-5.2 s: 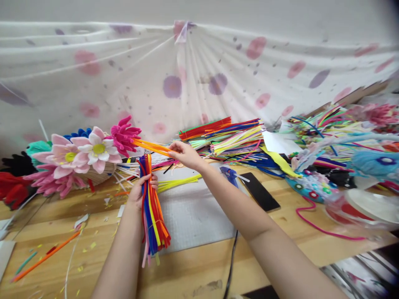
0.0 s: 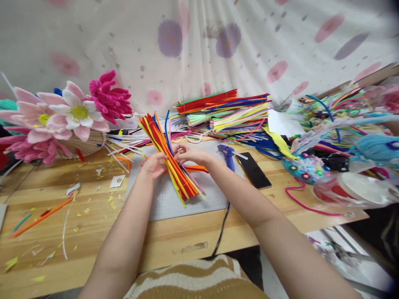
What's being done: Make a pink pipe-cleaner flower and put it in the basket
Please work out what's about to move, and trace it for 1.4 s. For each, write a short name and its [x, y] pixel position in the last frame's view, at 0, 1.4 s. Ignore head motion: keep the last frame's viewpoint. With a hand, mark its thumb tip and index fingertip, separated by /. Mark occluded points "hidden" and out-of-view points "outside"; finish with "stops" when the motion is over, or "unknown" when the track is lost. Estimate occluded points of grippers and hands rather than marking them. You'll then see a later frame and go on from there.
multicolored pipe-cleaner bundle: [171, 159] [161, 161]
left hand: [168, 158]/[172, 153] [169, 151]/[163, 146]

